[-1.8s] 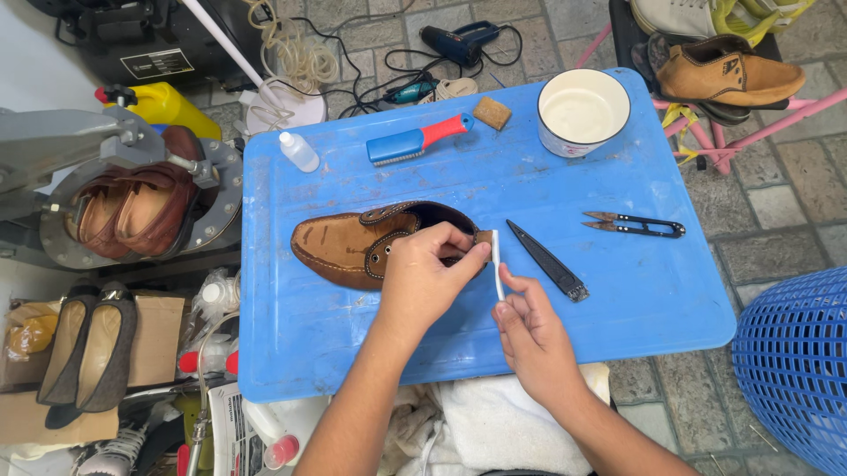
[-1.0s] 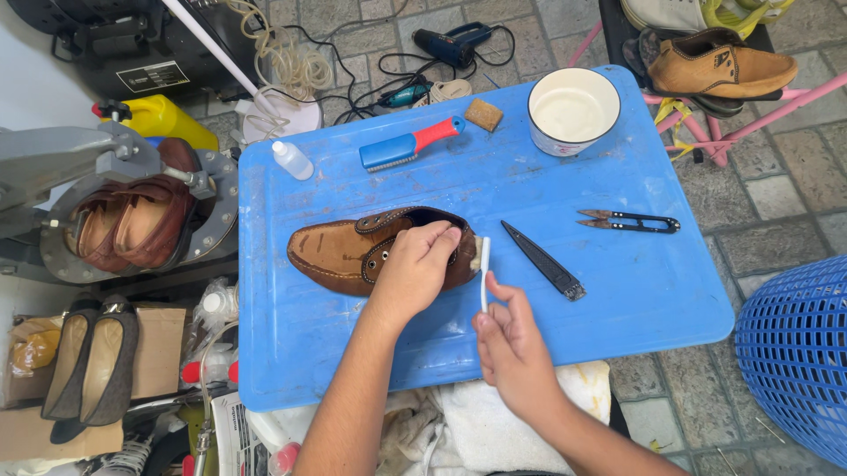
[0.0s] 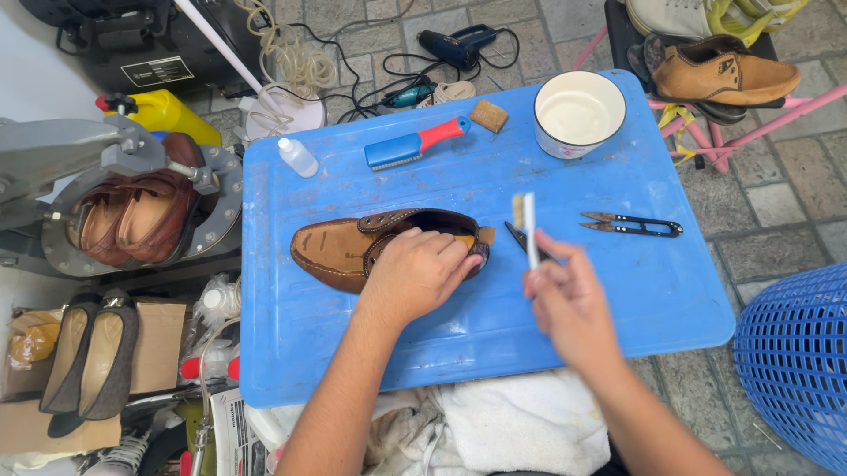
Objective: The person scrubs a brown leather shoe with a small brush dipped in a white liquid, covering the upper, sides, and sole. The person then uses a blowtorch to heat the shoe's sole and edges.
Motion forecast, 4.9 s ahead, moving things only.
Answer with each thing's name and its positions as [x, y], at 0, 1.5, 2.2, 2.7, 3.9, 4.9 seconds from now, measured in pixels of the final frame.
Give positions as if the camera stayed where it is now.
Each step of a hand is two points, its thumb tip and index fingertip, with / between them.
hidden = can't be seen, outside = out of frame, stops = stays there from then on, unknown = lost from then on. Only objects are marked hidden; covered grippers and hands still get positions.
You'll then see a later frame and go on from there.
brown leather shoe: [381, 246] [402, 273] [388, 263] [393, 286] [405, 250] [401, 254]
white toothbrush: [532, 241] [595, 128] [609, 119] [599, 119] [504, 242] [447, 277]
left hand: [479, 261]/[453, 261] [400, 341]/[342, 257] [358, 308]/[349, 245] [352, 300]/[368, 287] [392, 305]/[362, 255] [414, 293]/[383, 225]
right hand: [532, 276]/[536, 234] [597, 131]/[607, 121] [615, 133]/[613, 113] [617, 135]/[606, 117] [514, 257]/[507, 231] [464, 305]/[455, 276]

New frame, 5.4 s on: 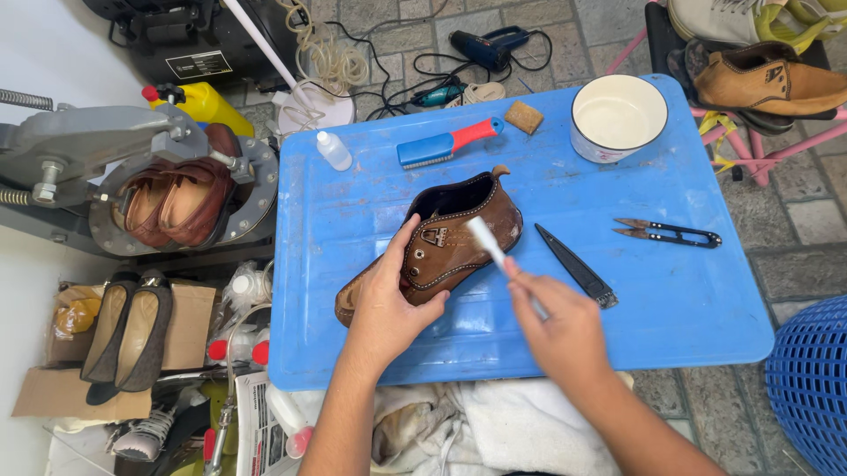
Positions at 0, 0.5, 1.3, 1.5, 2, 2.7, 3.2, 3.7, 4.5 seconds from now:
white toothbrush: [507, 267] [474, 292] [506, 274] [594, 211] [647, 126] [537, 258] [472, 293] [499, 264] [489, 284]
right hand: [510, 293]/[504, 270] [490, 318]/[485, 290] [512, 295]/[507, 272] [595, 238]/[600, 209] [645, 141]/[640, 122] [535, 285]/[533, 258] [486, 314]/[481, 286] [501, 296]/[498, 275] [494, 312]/[489, 286]

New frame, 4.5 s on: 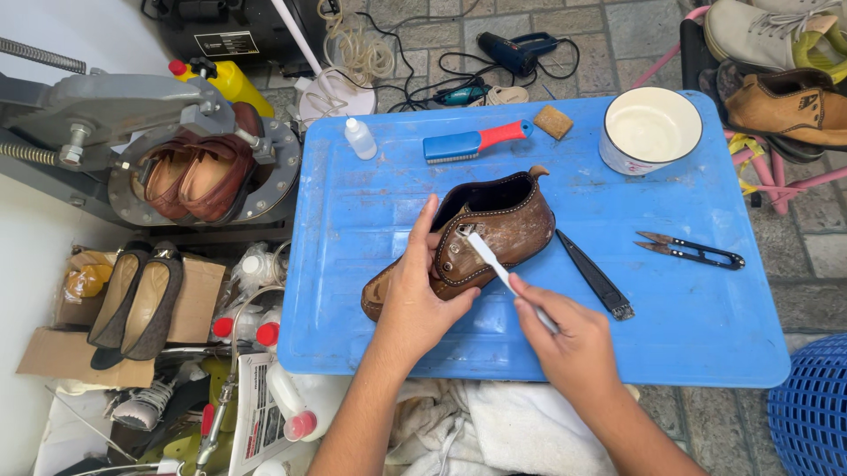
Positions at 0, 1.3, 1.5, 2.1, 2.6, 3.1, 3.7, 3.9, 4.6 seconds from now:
brown leather shoe: [461, 246] [461, 244] [462, 245] [460, 235] [468, 236] [454, 230] [447, 229] stops
white toothbrush: [510, 282] [500, 303] [489, 310] [532, 276] [692, 134] [645, 177] [540, 245] [491, 274] [478, 283]
left hand: [477, 295]/[427, 198] [479, 292]/[440, 204] [478, 291]/[451, 207] [468, 274]/[451, 204] [473, 281]/[463, 229] [461, 260]/[451, 202] [473, 270]/[446, 191] [458, 246]/[443, 189] [420, 214]/[440, 190]
right hand: [513, 310]/[510, 284] [513, 330]/[508, 305] [509, 331]/[505, 312] [536, 300]/[539, 280] [682, 140]/[689, 131] [659, 205]/[662, 180] [542, 272]/[543, 251] [507, 295]/[507, 275] [496, 302]/[496, 281]

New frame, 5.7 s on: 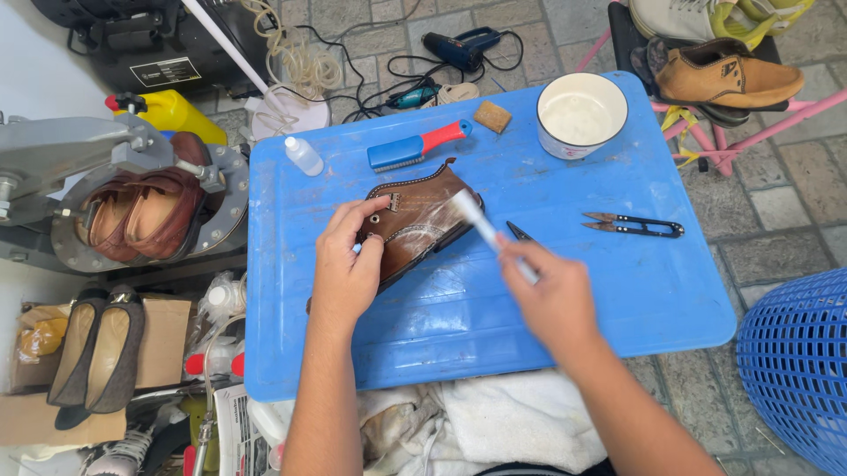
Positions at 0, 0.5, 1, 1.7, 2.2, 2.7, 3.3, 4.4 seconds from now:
brown leather shoe: [400, 233] [409, 247] [405, 254] [408, 251] [415, 255] [419, 258] stops
white toothbrush: [495, 238] [507, 237] [509, 220] [518, 225] [624, 124] [596, 185] [485, 261] [472, 279]
left hand: [372, 238]/[385, 200] [392, 268]/[395, 219] [427, 293]/[419, 249] [407, 254]/[410, 235] [416, 249]/[430, 260] [410, 239]/[435, 243] stops
right hand: [504, 259]/[502, 239] [510, 258]/[508, 238] [512, 239]/[508, 222] [526, 250]/[529, 241] [625, 134]/[627, 122] [606, 211]/[612, 202] [494, 280]/[513, 285] [494, 285]/[504, 284]

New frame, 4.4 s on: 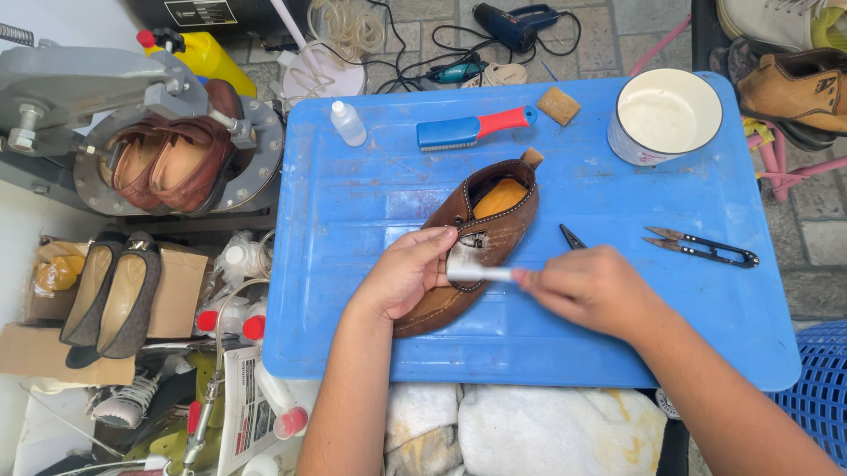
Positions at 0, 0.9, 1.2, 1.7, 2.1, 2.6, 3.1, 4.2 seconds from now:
white toothbrush: [511, 275] [531, 242] [529, 264] [560, 243] [558, 243] [545, 245] [523, 270] [511, 280]
left hand: [452, 229]/[474, 237] [441, 222]/[469, 234] [449, 232]/[469, 237] [467, 248]/[474, 238] [493, 263]/[488, 237] [457, 237]/[470, 232] [441, 229]/[466, 229] [453, 233]/[473, 230]
right hand: [534, 285]/[545, 285] [542, 265]/[545, 263] [545, 277]/[545, 267] [572, 261]/[574, 246] [568, 260]/[568, 245] [559, 265]/[556, 245] [532, 290]/[540, 288] [529, 295]/[536, 291]

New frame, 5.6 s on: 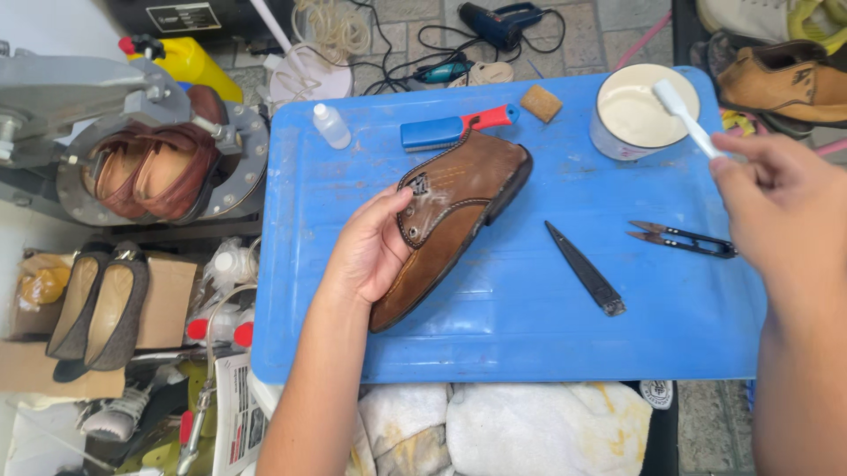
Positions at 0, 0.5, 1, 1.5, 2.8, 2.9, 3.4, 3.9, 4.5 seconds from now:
white toothbrush: [703, 140] [694, 114] [677, 133] [687, 107] [518, 220] [546, 182] [546, 187] [526, 194] [485, 252]
left hand: [408, 193]/[428, 179] [443, 226]/[436, 172] [431, 217]/[426, 169] [421, 200]/[425, 175] stops
right hand: [716, 164]/[718, 143] [693, 130]/[701, 104] [692, 150]/[704, 134] [705, 123]/[700, 107] [533, 244]/[534, 238] [559, 206]/[558, 198] [560, 215]/[558, 205] [548, 216]/[545, 204] [511, 277]/[499, 255]

